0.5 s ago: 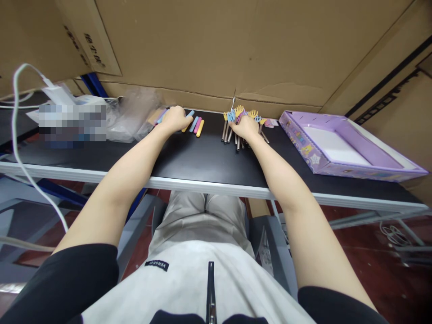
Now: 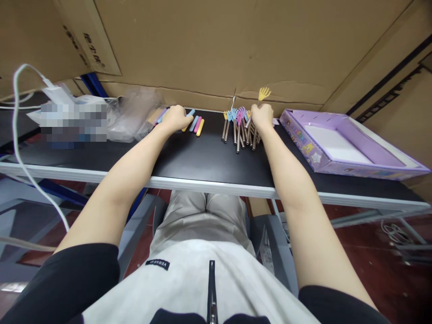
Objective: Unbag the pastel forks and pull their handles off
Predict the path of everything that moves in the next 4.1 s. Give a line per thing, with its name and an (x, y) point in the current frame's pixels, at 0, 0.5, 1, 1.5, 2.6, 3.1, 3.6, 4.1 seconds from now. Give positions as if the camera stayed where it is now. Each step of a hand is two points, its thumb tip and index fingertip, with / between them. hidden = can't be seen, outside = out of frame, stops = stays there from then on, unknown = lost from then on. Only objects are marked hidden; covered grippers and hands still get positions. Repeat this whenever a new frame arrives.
light blue fork handle: (190, 114) (189, 114) (188, 116) (189, 117) (205, 115) (194, 104) (196, 105) (197, 108)
yellow-headed metal fork: (261, 101) (255, 118) (234, 116) (226, 112) (243, 97) (229, 114) (215, 111) (214, 118)
bunch of pastel metal forks: (242, 128) (240, 127) (220, 127) (210, 125) (213, 128) stops
left hand: (190, 119)/(187, 122) (189, 119)/(186, 122) (190, 120)/(185, 124) (190, 119)/(186, 126) (198, 119)/(195, 123) (191, 114)/(191, 113) stops
right hand: (254, 108)/(252, 114) (250, 122)/(251, 122) (232, 119)/(234, 119) (223, 116)/(223, 119) (238, 94)/(239, 102) (226, 111)/(227, 114) (212, 109)/(217, 110) (219, 131)/(219, 127)

